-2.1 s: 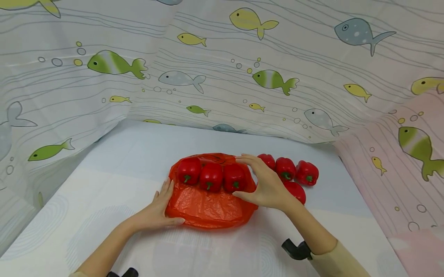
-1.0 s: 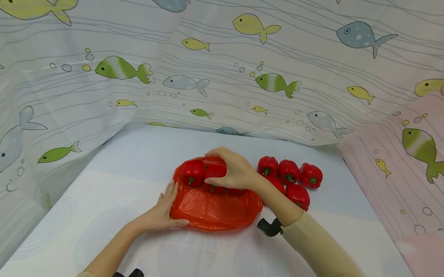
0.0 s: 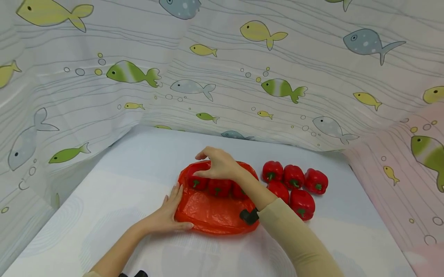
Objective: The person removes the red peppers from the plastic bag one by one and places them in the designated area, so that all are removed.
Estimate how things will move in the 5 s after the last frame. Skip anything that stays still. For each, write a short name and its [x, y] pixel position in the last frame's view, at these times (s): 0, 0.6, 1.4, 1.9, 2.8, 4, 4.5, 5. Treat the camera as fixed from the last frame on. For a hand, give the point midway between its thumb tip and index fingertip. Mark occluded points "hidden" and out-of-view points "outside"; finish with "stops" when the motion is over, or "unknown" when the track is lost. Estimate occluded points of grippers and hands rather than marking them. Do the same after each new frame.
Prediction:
red bell pepper: [198, 178] [198, 177] [196, 178] [197, 174] [194, 164] [224, 160] [240, 160] [256, 162]
right hand: [191, 168] [191, 172] [187, 174] [187, 173] [187, 164] [217, 159] [233, 160] [251, 163]

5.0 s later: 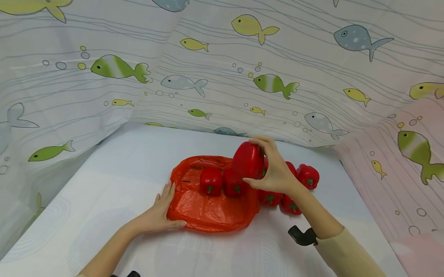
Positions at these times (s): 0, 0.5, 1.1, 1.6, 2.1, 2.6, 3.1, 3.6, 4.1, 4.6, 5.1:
red bell pepper: [248, 160] [264, 163] [277, 165] [289, 167] [307, 171] [317, 173] [322, 180] [329, 193] [321, 200] stops
right hand: [243, 161] [257, 163] [271, 166] [282, 168] [299, 171] [311, 174] [316, 183] [321, 195] [311, 203] [306, 203] [310, 200]

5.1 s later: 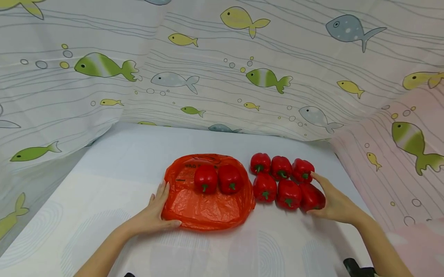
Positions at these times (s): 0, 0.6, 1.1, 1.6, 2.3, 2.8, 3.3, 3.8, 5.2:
right hand: [306, 195] [304, 192] [290, 183] [270, 177] [255, 173] [246, 173] [236, 172] [221, 171] [193, 168]

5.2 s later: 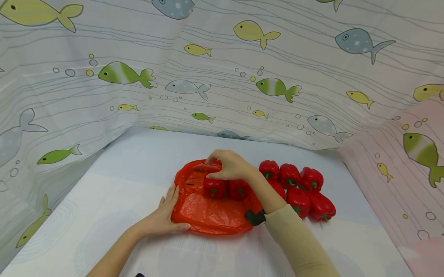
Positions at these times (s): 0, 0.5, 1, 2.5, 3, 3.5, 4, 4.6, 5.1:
red bell pepper: [215, 185] [214, 185] [211, 189] [220, 176] [238, 175] [256, 179] [274, 183] [292, 194] [303, 202]
right hand: [203, 172] [199, 178] [195, 185] [208, 176] [226, 175] [245, 178] [262, 183] [281, 195] [292, 202]

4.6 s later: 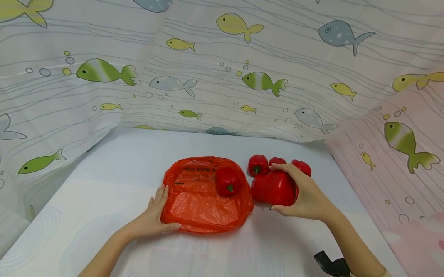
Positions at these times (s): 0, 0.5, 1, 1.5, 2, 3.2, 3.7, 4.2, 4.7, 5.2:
red bell pepper: [280, 189] [291, 195] [294, 197] [282, 216] [277, 224] [273, 225] stops
right hand: [269, 190] [280, 196] [283, 200] [271, 219] [265, 227] [271, 204] [262, 186] [245, 183] [228, 181] [216, 181]

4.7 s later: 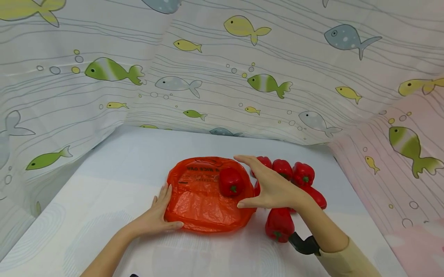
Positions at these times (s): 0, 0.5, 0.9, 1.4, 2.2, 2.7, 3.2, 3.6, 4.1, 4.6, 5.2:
red bell pepper: [232, 182] [232, 182] [232, 182] [232, 182] [232, 182] [232, 182] [233, 191] [233, 192] [231, 192] [208, 168] [213, 166]
right hand: [232, 181] [221, 180] [211, 179] [202, 179] [197, 176] [209, 182] [216, 186] [215, 189] [212, 186] [200, 170] [203, 166]

